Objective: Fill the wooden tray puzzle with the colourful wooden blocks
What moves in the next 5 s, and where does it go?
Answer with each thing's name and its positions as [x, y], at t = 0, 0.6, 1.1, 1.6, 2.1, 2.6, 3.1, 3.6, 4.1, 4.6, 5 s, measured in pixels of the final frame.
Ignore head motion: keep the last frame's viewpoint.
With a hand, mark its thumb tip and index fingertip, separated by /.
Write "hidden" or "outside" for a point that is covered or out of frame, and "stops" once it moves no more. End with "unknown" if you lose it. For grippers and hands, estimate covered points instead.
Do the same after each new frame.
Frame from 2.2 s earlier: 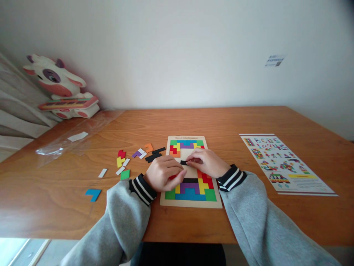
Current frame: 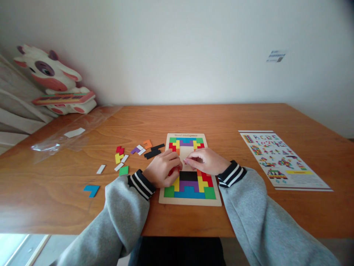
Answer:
black bar block: [188, 174] [188, 174] [188, 174] [188, 174] [188, 174] [188, 174] [188, 174] [186, 174] [185, 176] [191, 142] [188, 145]
black bar block: [153, 155] [152, 154] [168, 151] [189, 150] [187, 145] [189, 146] [190, 146] [189, 147] [190, 147] [185, 147] [185, 147]
left hand: [177, 168]/[181, 171] [155, 154]/[157, 149] [170, 152]/[174, 149] [188, 157]/[190, 157] [189, 160]/[191, 155] [189, 161]/[191, 153] [189, 162]/[191, 152] [178, 160]/[190, 150] [179, 157]/[190, 149] [168, 145]/[172, 142] [172, 149]/[175, 143]
right hand: [184, 161]/[192, 169] [185, 159]/[190, 165] [190, 147]/[190, 150] [197, 140]/[197, 141] [197, 141]/[195, 143] [196, 142]/[195, 144] [195, 143]/[194, 146] [188, 177]/[188, 169] [187, 177]/[187, 174] [192, 146]/[194, 143] [188, 150]/[190, 145]

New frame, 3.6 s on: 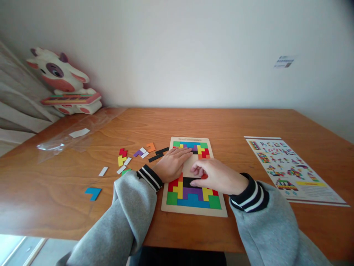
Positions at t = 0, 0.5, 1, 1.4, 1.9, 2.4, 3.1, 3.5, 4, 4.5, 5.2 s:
black bar block: [190, 180] [189, 182] [196, 147] [192, 150] [182, 147] [160, 149] [162, 151] [163, 149] [167, 143] stops
green square block: [126, 172] [126, 172] [126, 172] [126, 172] [126, 172] [126, 172] [126, 172] [126, 172] [126, 172] [126, 172] [134, 166]
small white block: [127, 161] [127, 161] [127, 161] [127, 161] [127, 161] [127, 161] [127, 161] [127, 161] [127, 161] [127, 161] [136, 160]
left hand: [181, 165]/[194, 155] [182, 162]/[194, 154] [172, 149]/[176, 146] [175, 153]/[179, 147] [176, 145]/[175, 143] [157, 143]/[154, 145] [154, 159]/[160, 151] [161, 154]/[162, 151] [165, 147]/[166, 146] [164, 163]/[156, 150] [149, 165]/[143, 142]
right hand: [192, 184]/[192, 174] [191, 184]/[191, 180] [197, 151]/[198, 148] [193, 156]/[195, 150] [192, 155]/[193, 152] [200, 147]/[199, 147] [211, 150]/[209, 144] stops

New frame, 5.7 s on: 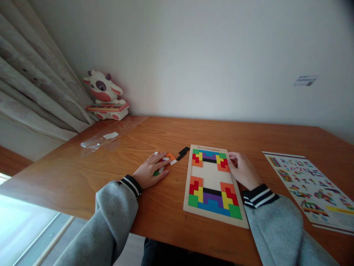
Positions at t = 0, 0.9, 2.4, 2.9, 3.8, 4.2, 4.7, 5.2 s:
yellow T-shaped block: [146, 162] [146, 162] [146, 162] [161, 177] [179, 169] [199, 173] [197, 171] [196, 169]
orange U-shaped block: [170, 157] [177, 166] stops
green square block: [157, 173] [161, 191] stops
small white block: [161, 170] [170, 186] stops
small white block: [173, 162] [183, 173] stops
left hand: [167, 171]/[171, 160] [163, 154]/[162, 152] [162, 182]/[162, 171] [159, 183]/[161, 171] [178, 175]/[178, 163] [198, 178]/[200, 169] [195, 180]/[200, 174] [194, 181]/[198, 175]

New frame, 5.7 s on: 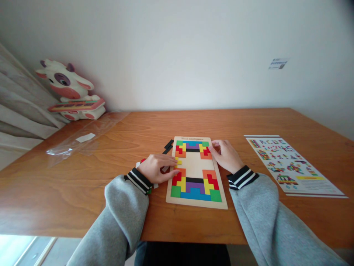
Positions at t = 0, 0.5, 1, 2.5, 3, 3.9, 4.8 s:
purple block: [156, 172] [156, 172] [156, 172] [158, 171] [159, 166] [184, 163] [159, 155]
left hand: [177, 172]/[179, 168] [162, 158]/[163, 156] [151, 170]/[150, 161] [158, 177]/[162, 168] [157, 166]/[160, 164] [180, 162]/[181, 161] [168, 159]/[163, 154]
right hand: [210, 146]/[211, 144] [211, 147]/[211, 144] [212, 147]/[211, 144] [211, 148]/[212, 145] [211, 147]/[211, 145] [187, 158]/[186, 160] [190, 156]/[189, 155]

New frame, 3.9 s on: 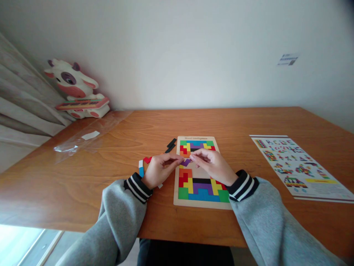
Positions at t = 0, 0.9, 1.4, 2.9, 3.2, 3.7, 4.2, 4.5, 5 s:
purple block: [186, 162] [162, 154] [163, 148] stops
orange U-shaped block: [163, 159] [163, 159] [163, 159] [193, 159] [193, 163] [189, 164] stops
left hand: [182, 161]/[183, 160] [170, 158]/[166, 152] [168, 158]/[167, 151] [191, 166]/[189, 154] [193, 170]/[194, 162] [178, 164]/[182, 162] [179, 166]/[182, 169] [179, 165]/[181, 168] [151, 168]/[151, 157]
right hand: [190, 158]/[189, 159] [193, 155]/[192, 154] [195, 154]/[194, 154] [200, 147]/[198, 148] [200, 149]/[197, 149] [194, 170]/[187, 164] [194, 170]/[185, 162] [192, 173]/[182, 159] [207, 149]/[203, 147]

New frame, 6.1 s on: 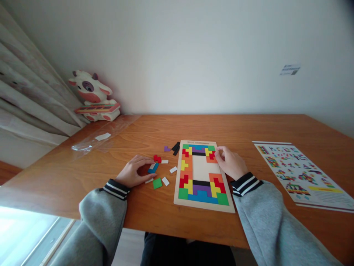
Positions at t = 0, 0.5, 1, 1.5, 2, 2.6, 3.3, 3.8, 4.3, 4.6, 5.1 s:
blue L-shaped block: [153, 168] [150, 169] [151, 165] [163, 159] [197, 154] [203, 153] [214, 144] [216, 149] [215, 151] [216, 152] [215, 171]
small white block: [152, 166] [152, 165] hidden hidden hidden hidden [196, 152] stops
left hand: [155, 175]/[155, 163] [154, 171]/[154, 163] [154, 166]/[157, 163] [165, 161]/[168, 157] [197, 149]/[194, 152] [203, 158]/[197, 158] [199, 154]/[197, 152] stops
right hand: [217, 153]/[217, 150] [216, 153]/[217, 151] [216, 153]/[216, 150] [215, 151]/[215, 149] [204, 161]/[207, 166] [198, 163]/[199, 164] [212, 153]/[211, 149] [215, 153]/[219, 154] [216, 152]/[213, 153] [216, 154]/[213, 152] [216, 175]/[210, 173]

